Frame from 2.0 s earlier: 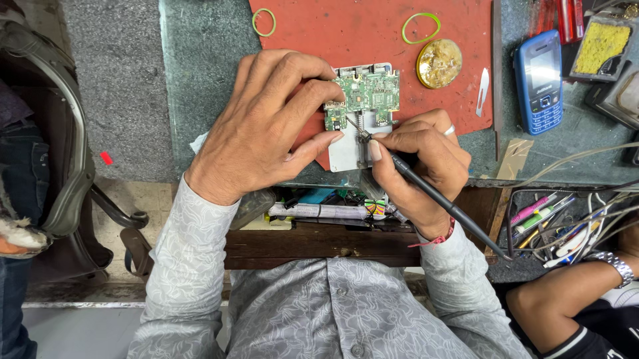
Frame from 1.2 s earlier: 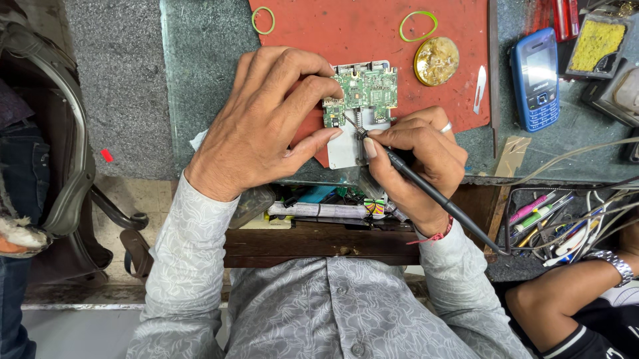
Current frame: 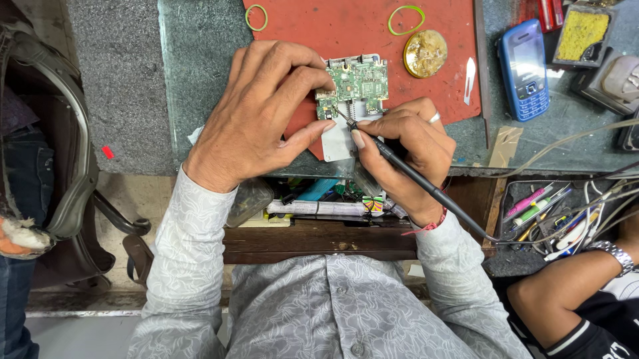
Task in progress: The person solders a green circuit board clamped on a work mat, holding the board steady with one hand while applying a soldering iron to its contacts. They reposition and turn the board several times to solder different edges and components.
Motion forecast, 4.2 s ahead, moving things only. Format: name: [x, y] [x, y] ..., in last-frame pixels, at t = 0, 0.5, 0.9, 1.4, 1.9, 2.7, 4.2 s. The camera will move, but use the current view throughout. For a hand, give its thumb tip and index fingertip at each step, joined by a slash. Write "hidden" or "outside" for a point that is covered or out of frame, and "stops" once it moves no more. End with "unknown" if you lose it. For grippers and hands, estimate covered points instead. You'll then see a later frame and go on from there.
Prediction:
green circuit board in metal clamp holder: [352, 93] [353, 96] [355, 98] [354, 95] [352, 94] [352, 93] [356, 107]
black soldering iron: [408, 172] [412, 176] [414, 175] [414, 172] [419, 152] [417, 168] hidden
left hand: [328, 129]/[325, 86] [328, 132]/[321, 92] [328, 132]/[321, 94] [327, 130]/[320, 92] [330, 129]/[319, 78] [330, 130]/[322, 73] [327, 128]/[336, 71]
right hand: [357, 134]/[369, 127] [355, 134]/[369, 129] [357, 135]/[368, 127] [361, 130]/[373, 127] [375, 123]/[389, 109] [371, 136]/[378, 127] unknown

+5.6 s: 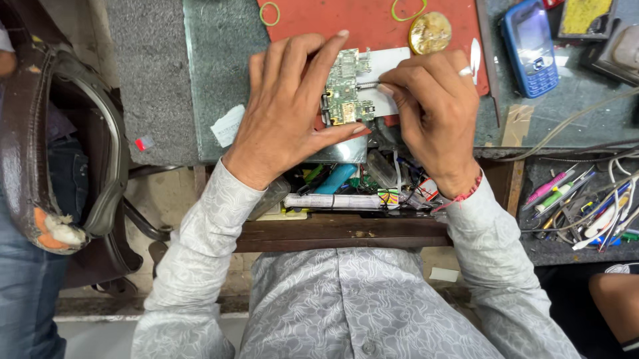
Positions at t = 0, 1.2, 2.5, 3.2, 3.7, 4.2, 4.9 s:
green circuit board in metal clamp holder: [353, 86] [350, 81] [375, 65] stops
black soldering iron: hidden [439, 102] [445, 137] [425, 143] stops
left hand: [360, 133]/[338, 35] [350, 125]/[319, 46] [361, 105]/[340, 62] [354, 104]/[349, 33] [355, 105]/[345, 36] [348, 105]/[348, 34] [349, 104]/[349, 35]
right hand: [391, 83]/[395, 82] [416, 81]/[406, 62] [396, 106]/[405, 99] [381, 114]/[392, 102] stops

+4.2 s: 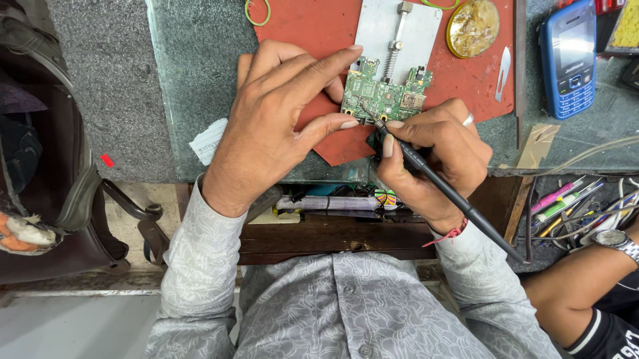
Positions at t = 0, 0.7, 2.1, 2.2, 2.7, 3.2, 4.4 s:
black soldering iron: [435, 178] [435, 180] [435, 180] [436, 181] [435, 182] [436, 181] [450, 181]
left hand: [352, 129]/[357, 49] [352, 127]/[358, 50] [352, 127]/[359, 50] [352, 127]/[359, 50] [352, 127]/[358, 50] [353, 127]/[358, 50] [363, 130]/[349, 61]

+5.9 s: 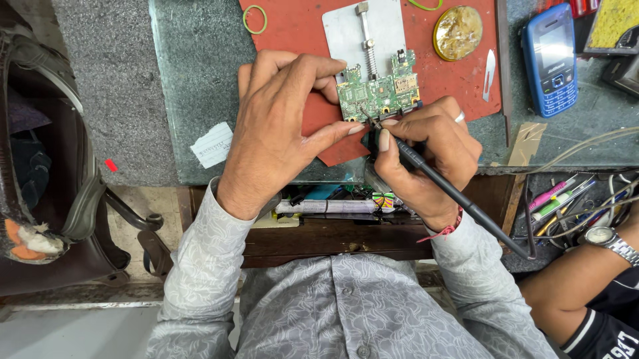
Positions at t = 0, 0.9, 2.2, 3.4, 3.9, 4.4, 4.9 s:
black soldering iron: [435, 177] [451, 184] [458, 180] [451, 170] [454, 177] [448, 184] [443, 179]
left hand: [357, 131]/[341, 69] [348, 145]/[322, 83] [322, 212]/[323, 204] [324, 220]/[328, 212] [331, 223]/[337, 213] [335, 219]/[339, 211] [341, 209]/[342, 205]
right hand: [383, 131]/[397, 128] [405, 137]/[417, 134] [398, 139]/[407, 129] [390, 141]/[391, 123] [389, 141]/[390, 125] stops

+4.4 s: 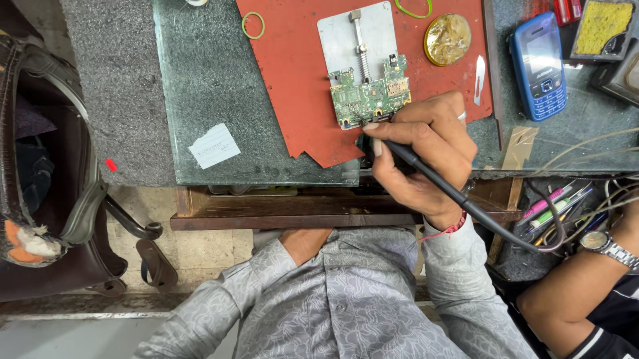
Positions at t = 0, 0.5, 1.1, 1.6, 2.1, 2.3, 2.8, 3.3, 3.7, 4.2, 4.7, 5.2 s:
green circuit board in metal clamp holder: [367, 85] [367, 85] [367, 85] [367, 85] [367, 85] [367, 85] [367, 85] [359, 76] [356, 81] stops
black soldering iron: [439, 182] [434, 177] [431, 180] [438, 182] [480, 164] [485, 144] [475, 150] [453, 151] [465, 167] [467, 169] [467, 165] [470, 127]
wooden drawer of tools: [340, 216] [340, 216] [340, 216] [340, 216] [347, 221] [348, 236] [343, 243] stops
left hand: [332, 226]/[337, 218] [339, 215]/[340, 212] [334, 218]/[336, 210] [329, 236]/[332, 233] [329, 229]/[322, 217] [327, 247]/[322, 239] [343, 200]/[337, 158] [355, 142]/[342, 82] [383, 132]/[347, 99] [360, 126]/[338, 98] [356, 128]/[337, 98] [338, 116]/[342, 92]
right hand: [378, 140]/[377, 126] [380, 141]/[377, 126] [378, 141]/[376, 127] [385, 139]/[385, 128] [430, 116]/[422, 108] [442, 103]/[433, 94] [440, 111]/[431, 99] [431, 121]/[443, 104] [418, 127]/[423, 114] [410, 129]/[424, 122] [409, 129]/[421, 120] [418, 124]/[421, 113]

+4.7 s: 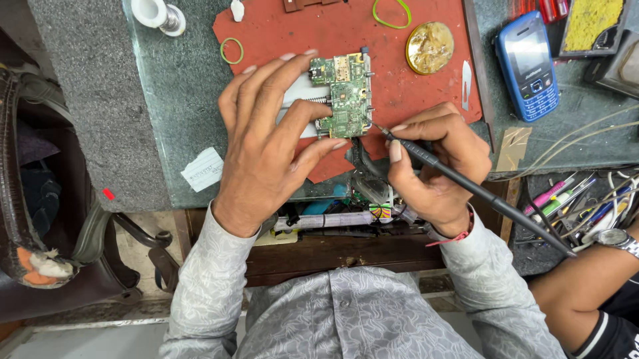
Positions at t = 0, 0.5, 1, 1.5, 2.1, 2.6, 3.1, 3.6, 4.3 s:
black soldering iron: [454, 177] [455, 139] [461, 149] [462, 145] stops
left hand: [341, 145]/[319, 118] [323, 134]/[324, 111] [325, 136]/[324, 111] [324, 137]/[326, 113] [329, 146]/[323, 114] stops

